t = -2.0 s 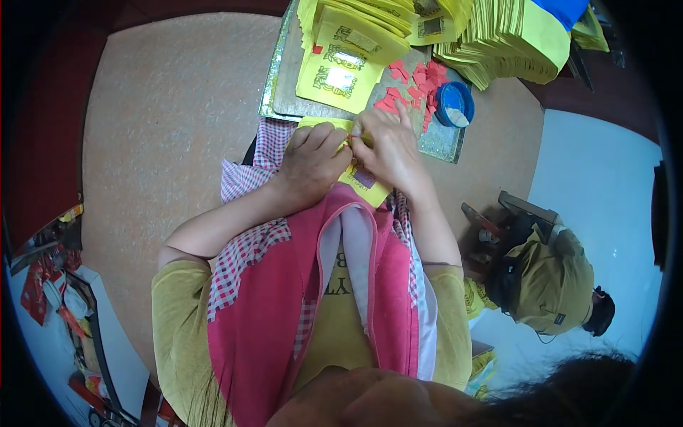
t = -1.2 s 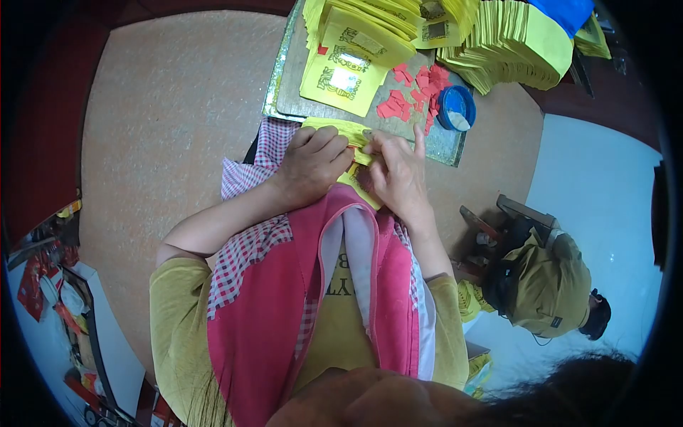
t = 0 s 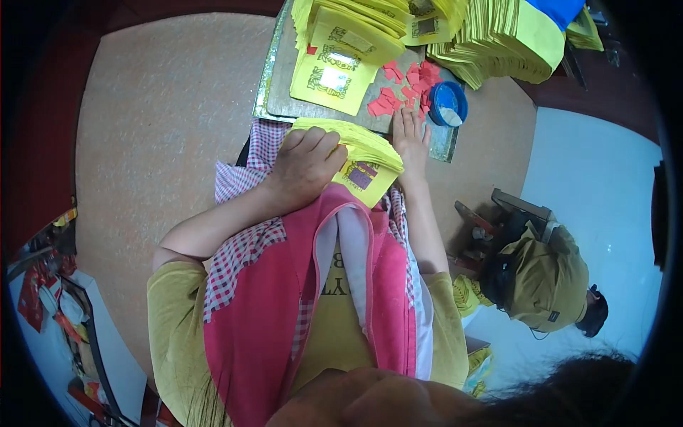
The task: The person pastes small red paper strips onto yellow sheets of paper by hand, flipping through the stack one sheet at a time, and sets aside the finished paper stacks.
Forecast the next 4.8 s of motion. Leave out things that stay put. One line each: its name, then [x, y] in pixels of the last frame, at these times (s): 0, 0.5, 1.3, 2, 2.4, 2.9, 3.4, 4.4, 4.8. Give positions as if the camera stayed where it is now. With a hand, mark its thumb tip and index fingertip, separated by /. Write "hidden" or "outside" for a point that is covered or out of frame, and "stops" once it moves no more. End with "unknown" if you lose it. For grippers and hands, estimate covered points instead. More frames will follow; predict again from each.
small red paper strip: hidden hidden hidden hidden [413, 126] [391, 139] hidden hidden hidden
right hand: [394, 136]/[397, 109] [355, 147]/[360, 141] [407, 126]/[409, 116] [396, 132]/[397, 111] [402, 125]/[403, 118] [373, 137]/[372, 119] [403, 136]/[406, 110] [384, 138]/[381, 120] [398, 126]/[398, 102]

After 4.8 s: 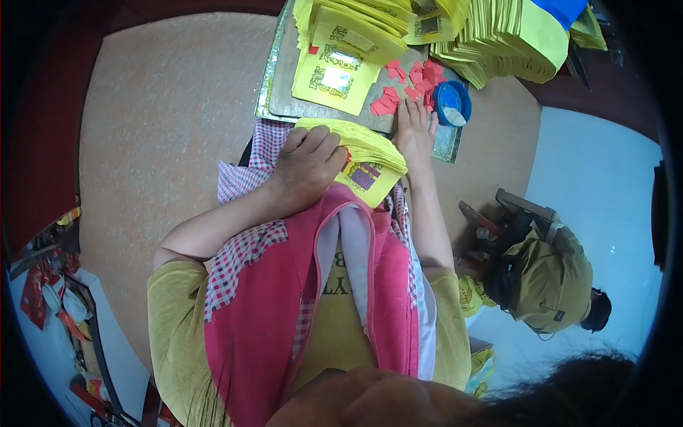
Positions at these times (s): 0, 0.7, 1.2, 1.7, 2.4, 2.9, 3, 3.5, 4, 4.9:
bundle of yellow sheets with red strips: hidden hidden hidden hidden hidden hidden hidden hidden [301, 64] [336, 30]
small red paper strip: hidden [355, 142] [347, 157] hidden hidden hidden hidden hidden hidden hidden
left hand: [336, 165]/[342, 153] [336, 166]/[341, 154] [333, 167]/[342, 150] [334, 168]/[340, 155] [335, 169]/[340, 157] [336, 169]/[342, 156] [336, 167]/[343, 155] [337, 165]/[339, 157] [266, 33]/[276, 20] [359, 45]/[357, 43]
right hand: [401, 125]/[402, 102] [357, 149]/[361, 141] [407, 124]/[409, 104] [380, 137]/[386, 134] [365, 149]/[368, 140] [365, 152]/[367, 123] [366, 155]/[365, 126] [375, 160]/[365, 133] [439, 125]/[447, 111] [442, 122]/[448, 119]

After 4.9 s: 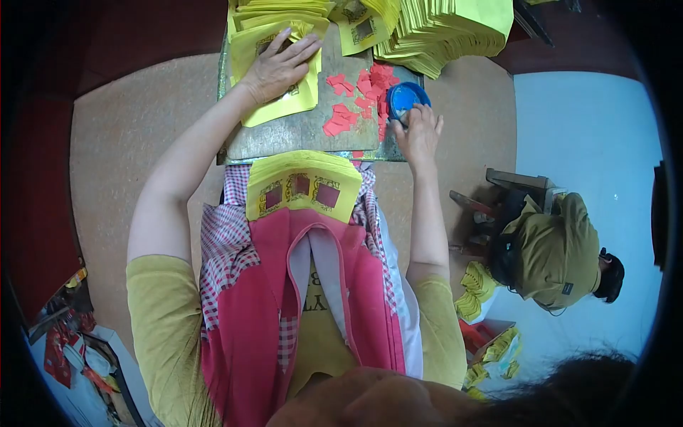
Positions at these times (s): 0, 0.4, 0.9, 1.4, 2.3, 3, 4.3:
stack of yellow printed paper sheets: [304, 185] [304, 185] [297, 186] [317, 182] [320, 184] [315, 184] [320, 182]
bundle of yellow sheets with red strips: [273, 62] [270, 64] [272, 77] stops
left hand: [298, 71]/[295, 70] [296, 76]/[305, 65] [270, 156]/[273, 135] [292, 173]/[289, 152] [306, 194]/[309, 185] [301, 184]/[304, 173] [298, 182]/[301, 175]
right hand: [399, 123]/[405, 118] [358, 138]/[354, 121] [323, 172]/[328, 167] [339, 147]/[339, 129] [344, 141]/[348, 139] [334, 174]/[319, 148] [357, 118]/[344, 105]

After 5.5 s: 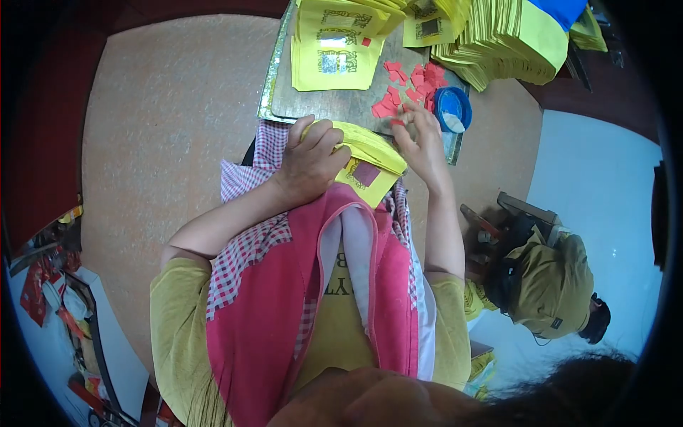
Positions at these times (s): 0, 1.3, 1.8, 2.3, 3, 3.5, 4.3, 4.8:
right hand: [396, 128]/[402, 123] [377, 142]/[377, 120] [416, 136]/[412, 113] [411, 126]/[417, 120] [367, 142]/[372, 116] [415, 148]/[412, 128] [374, 158]/[363, 135] [370, 160]/[358, 136]

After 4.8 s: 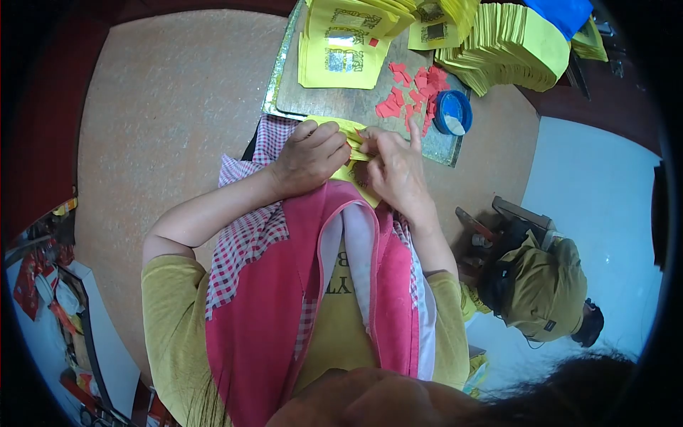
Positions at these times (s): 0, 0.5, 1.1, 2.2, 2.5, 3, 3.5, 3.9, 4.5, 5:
right hand: [374, 158]/[364, 134] [371, 163]/[363, 138] [372, 140]/[372, 113] [418, 149]/[417, 128] [420, 144]/[423, 129] [359, 143]/[363, 135] [416, 143]/[414, 123] [401, 125]/[409, 121] [375, 149]/[377, 134] [361, 141]/[365, 130]

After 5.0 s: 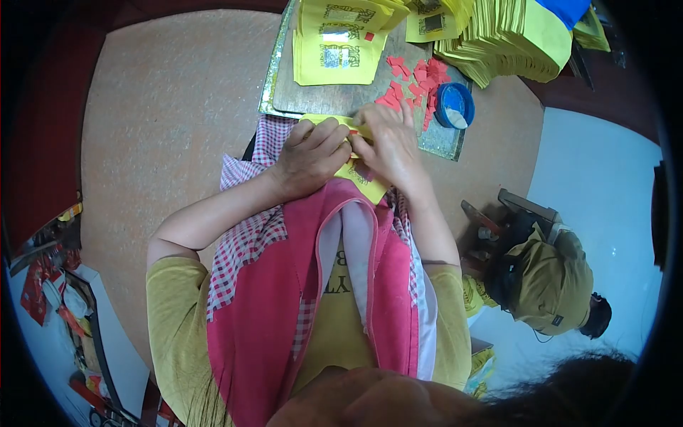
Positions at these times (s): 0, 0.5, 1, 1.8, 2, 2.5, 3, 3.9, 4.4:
right hand: [359, 137]/[363, 126] [417, 140]/[414, 116] [371, 142]/[374, 133] [414, 140]/[413, 115] [410, 131]/[418, 113] [415, 142]/[414, 115] [412, 141]/[412, 113] [414, 120]/[420, 95] [417, 134]/[416, 104]

